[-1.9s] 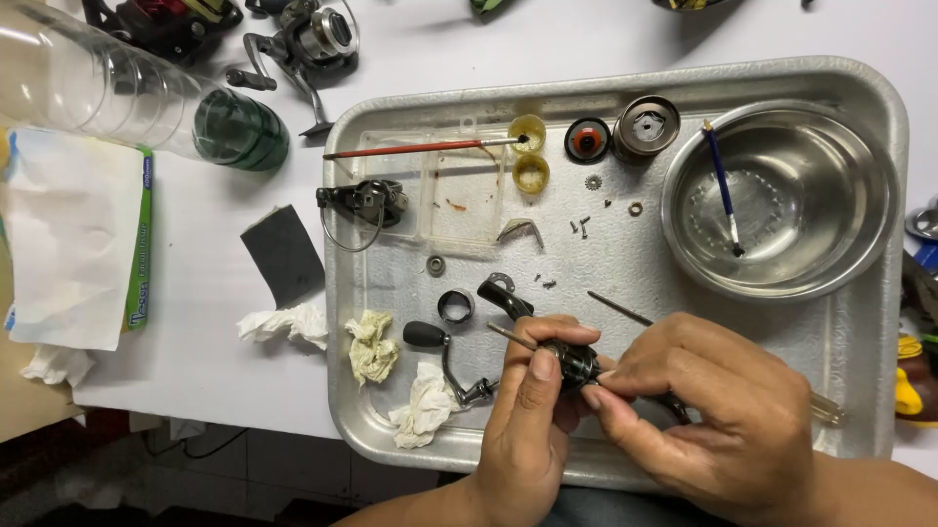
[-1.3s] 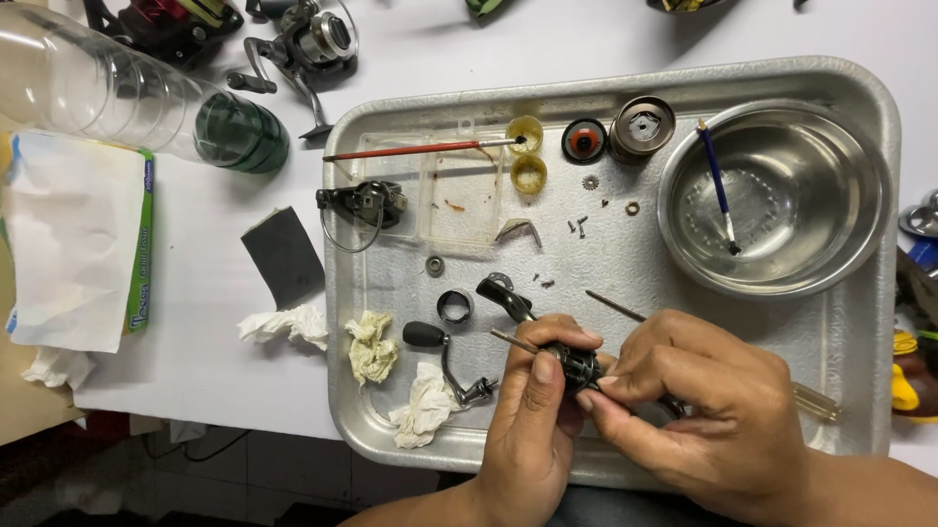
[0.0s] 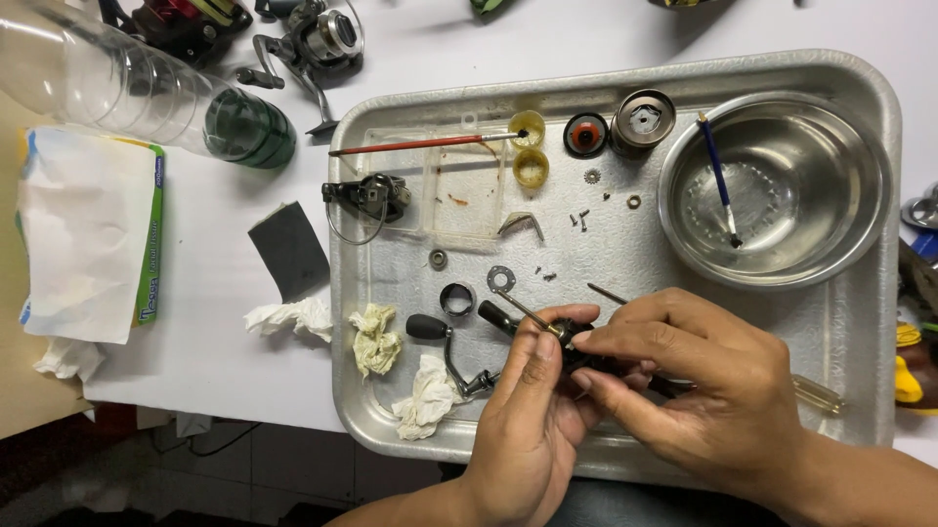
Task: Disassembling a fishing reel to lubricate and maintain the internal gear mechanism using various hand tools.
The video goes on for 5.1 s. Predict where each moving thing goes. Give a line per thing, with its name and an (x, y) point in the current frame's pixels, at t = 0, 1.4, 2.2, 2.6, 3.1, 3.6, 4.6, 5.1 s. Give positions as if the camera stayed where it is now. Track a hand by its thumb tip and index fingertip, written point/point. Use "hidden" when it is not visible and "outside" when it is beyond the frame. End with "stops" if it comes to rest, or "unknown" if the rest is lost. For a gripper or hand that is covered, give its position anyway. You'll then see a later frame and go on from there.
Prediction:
black fishing reel body with shaft: (573, 348) (556, 360) (557, 372) (564, 373) (565, 372) (557, 376) (476, 337) (473, 337)
thin screwdriver with red handle: hidden hidden hidden hidden hidden hidden (644, 363) (685, 389)
left hand: (547, 336)/(590, 313) (518, 349)/(539, 327) (520, 367)/(569, 353) (523, 360)/(576, 362) (526, 351)/(571, 352) (517, 351)/(559, 349) (401, 334)/(476, 309) (409, 325)/(470, 314)
right hand: (580, 372)/(589, 341) (572, 398)/(582, 358) (613, 401)/(589, 379) (616, 402)/(594, 381) (616, 400)/(594, 371) (610, 391)/(599, 368) (664, 368)/(662, 352) (739, 404)/(700, 384)

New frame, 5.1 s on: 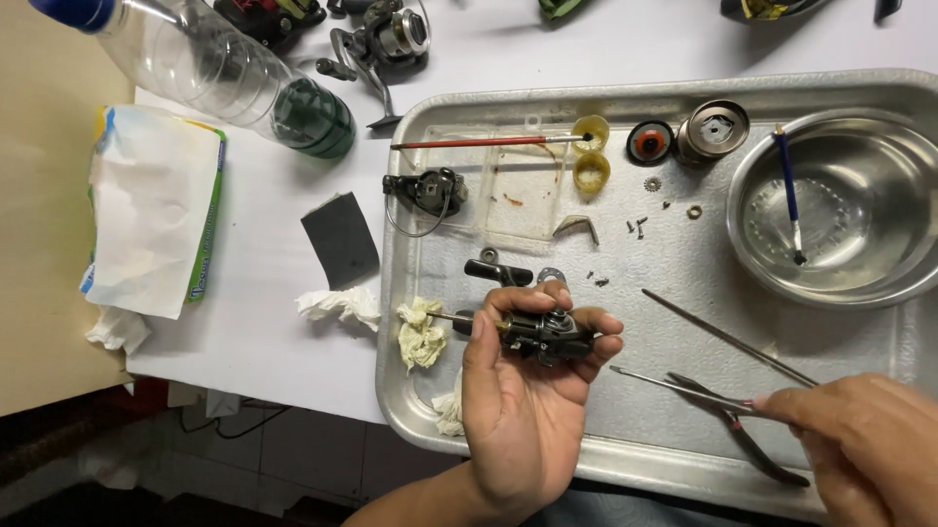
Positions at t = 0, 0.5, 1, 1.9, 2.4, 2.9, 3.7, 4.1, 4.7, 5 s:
thin screwdriver with red handle: (740, 405) (695, 396) (691, 400) (700, 404) (691, 404) (684, 404) (680, 418) (702, 425) (693, 415) (708, 409)
left hand: (480, 318)/(543, 311) (464, 311)/(549, 298) (472, 327)/(544, 303) (489, 349)/(553, 325) (487, 351)/(549, 324) (487, 359)/(544, 327) (471, 368)/(523, 336) (480, 348)/(547, 322) (485, 338)/(554, 320) (504, 336)/(549, 322)
right hand: (800, 425)/(758, 402) (738, 419)/(709, 381) (722, 411)/(691, 381) (738, 423)/(699, 385) (734, 410)/(702, 383) (758, 415)/(695, 386) (699, 411)/(673, 403) (743, 449)/(695, 404) (723, 425)/(694, 392) (731, 420)/(709, 389)

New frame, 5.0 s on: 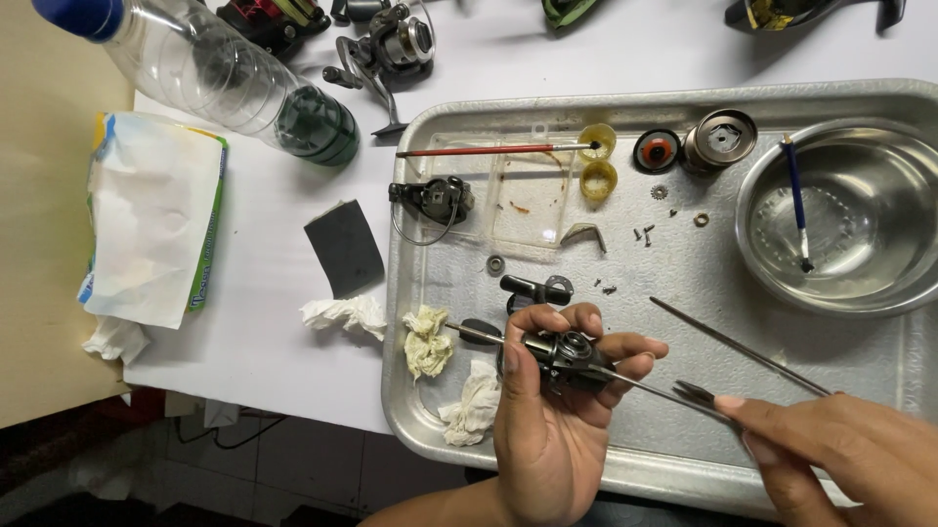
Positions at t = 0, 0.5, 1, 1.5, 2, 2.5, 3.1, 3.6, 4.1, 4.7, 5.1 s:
black fishing reel body with shaft: (566, 356) (559, 365) (560, 380) (552, 391) (554, 396) (560, 407) (558, 401) (544, 380) stops
thin screwdriver with red handle: (723, 419) (733, 409) (727, 423) (727, 426) (727, 431) (732, 436) (745, 437) (730, 447) (700, 456) (689, 443) (683, 439)
left hand: (515, 346)/(561, 331) (495, 344)/(550, 339) (489, 349)/(559, 354) (489, 346)/(551, 361) (489, 338)/(553, 368) (504, 346)/(561, 383) (507, 335)/(565, 371) (520, 325)/(553, 357) (522, 323)/(549, 357) (517, 319)/(545, 357) (510, 318)/(543, 356)
right hand: (746, 429)/(723, 398) (765, 424)/(732, 397) (748, 431)/(724, 408) (753, 434)/(732, 409) (751, 435)/(733, 413) (749, 443)/(735, 415) (772, 438)/(753, 418) (744, 442)/(736, 428) (724, 452)/(705, 437) (743, 442)/(695, 426) (730, 452)/(690, 417)

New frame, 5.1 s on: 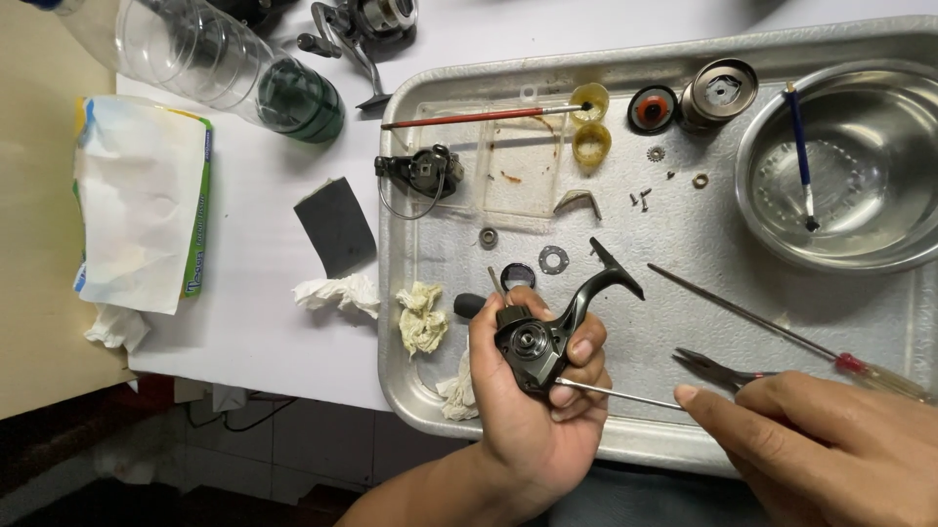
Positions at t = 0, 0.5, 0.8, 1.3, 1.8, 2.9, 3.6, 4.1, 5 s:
black fishing reel body with shaft: (538, 347) (537, 344) (536, 341) (540, 349) (535, 359) (549, 329) (533, 347) (534, 344) (545, 345)
thin screwdriver with red handle: (680, 407) (679, 402) (678, 400) (693, 416) (693, 429) (713, 402) (716, 432) (689, 424) (691, 408)
left hand: (502, 290)/(535, 328) (506, 286)/(533, 326) (504, 286)/(533, 323) (498, 293)/(542, 326) (476, 312)/(536, 334) (518, 287)/(533, 307) (522, 297)/(509, 298) (524, 296)/(510, 310) (529, 307)/(514, 318)
right hand: (729, 419)/(687, 384) (704, 410)/(674, 395) (706, 418)/(675, 392) (714, 414)/(698, 395) (747, 460)/(703, 403) (749, 392)/(723, 381) (740, 427)/(729, 407) (717, 431)/(698, 395) (708, 418)/(702, 390)

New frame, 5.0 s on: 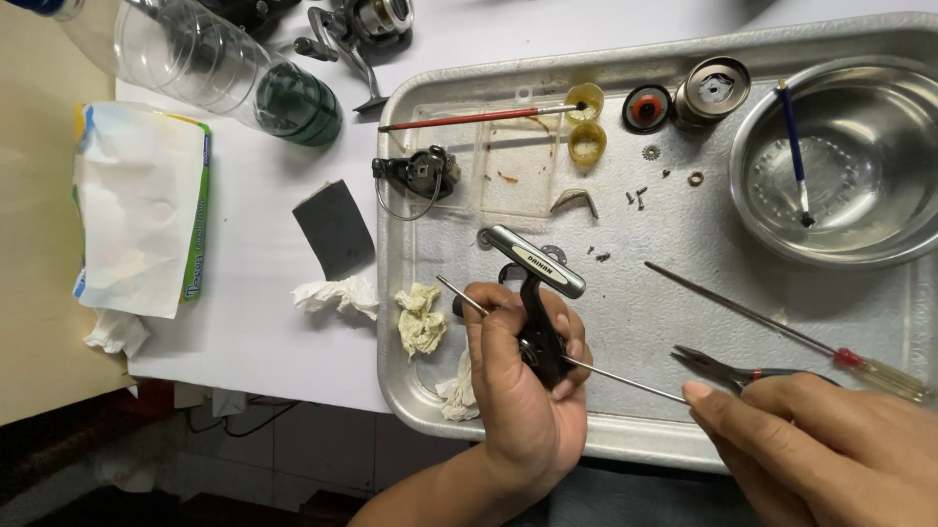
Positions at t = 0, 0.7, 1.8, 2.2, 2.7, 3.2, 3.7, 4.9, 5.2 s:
black fishing reel body with shaft: (541, 341) (548, 329) (545, 351) (550, 354) (526, 347) (545, 343) (565, 364) (616, 368) (611, 366)
thin screwdriver with red handle: (686, 401) (711, 414) (725, 401) (717, 389) (736, 421) (734, 399) (694, 409) (754, 299) (758, 303)
left hand: (524, 304)/(510, 315) (511, 300)/(529, 300) (521, 364)/(514, 315) (520, 376)/(510, 329) (491, 353)/(498, 315) (513, 358)/(515, 314) (535, 392)/(529, 349) (586, 353)/(576, 329) (579, 352)/(568, 322)
right hand: (703, 410)/(696, 382) (758, 458)/(738, 399) (745, 398)/(746, 385) (717, 394)/(719, 378) (728, 435)/(767, 444) (731, 419)/(738, 412) (690, 473)/(682, 409) (723, 319)/(737, 332) (722, 318)/(736, 318)

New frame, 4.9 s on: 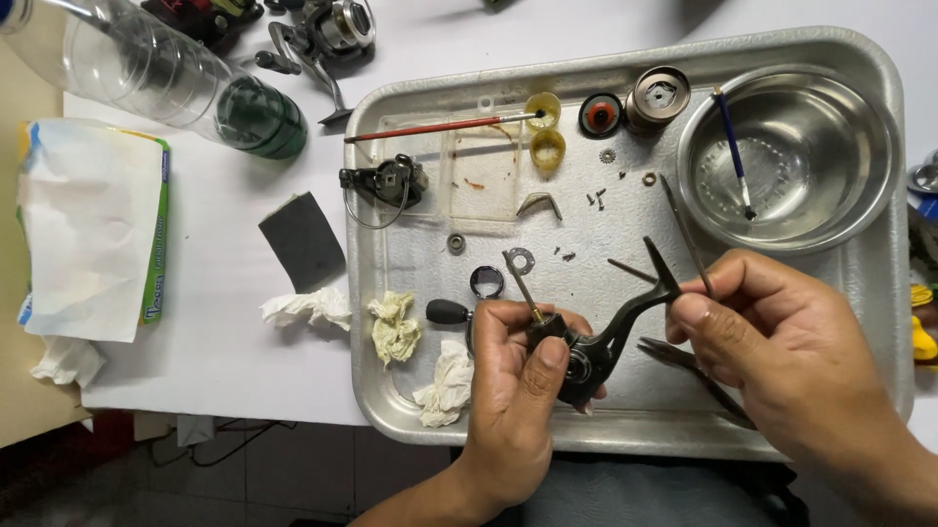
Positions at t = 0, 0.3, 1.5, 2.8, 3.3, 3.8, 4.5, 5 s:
black fishing reel body with shaft: (586, 359) (581, 357) (542, 333) (523, 316) (523, 317) (529, 318) stops
thin screwdriver with red handle: (708, 287) (712, 290) (789, 321) (618, 358) (620, 361) (618, 362) (614, 366) (609, 362)
left hand: (557, 346)/(547, 325) (550, 345)/(539, 319) (512, 310)/(548, 301) (483, 295)/(498, 293) (487, 298)/(497, 298) (500, 295)/(492, 304) (514, 296)/(498, 306) (513, 295)/(498, 305)
right hand: (682, 308)/(696, 319) (681, 306)/(694, 306) (795, 340)/(721, 308) (652, 382)/(624, 355) (655, 386)/(625, 353) (654, 389)/(624, 357) (649, 388)/(621, 361) (644, 389)/(617, 356)

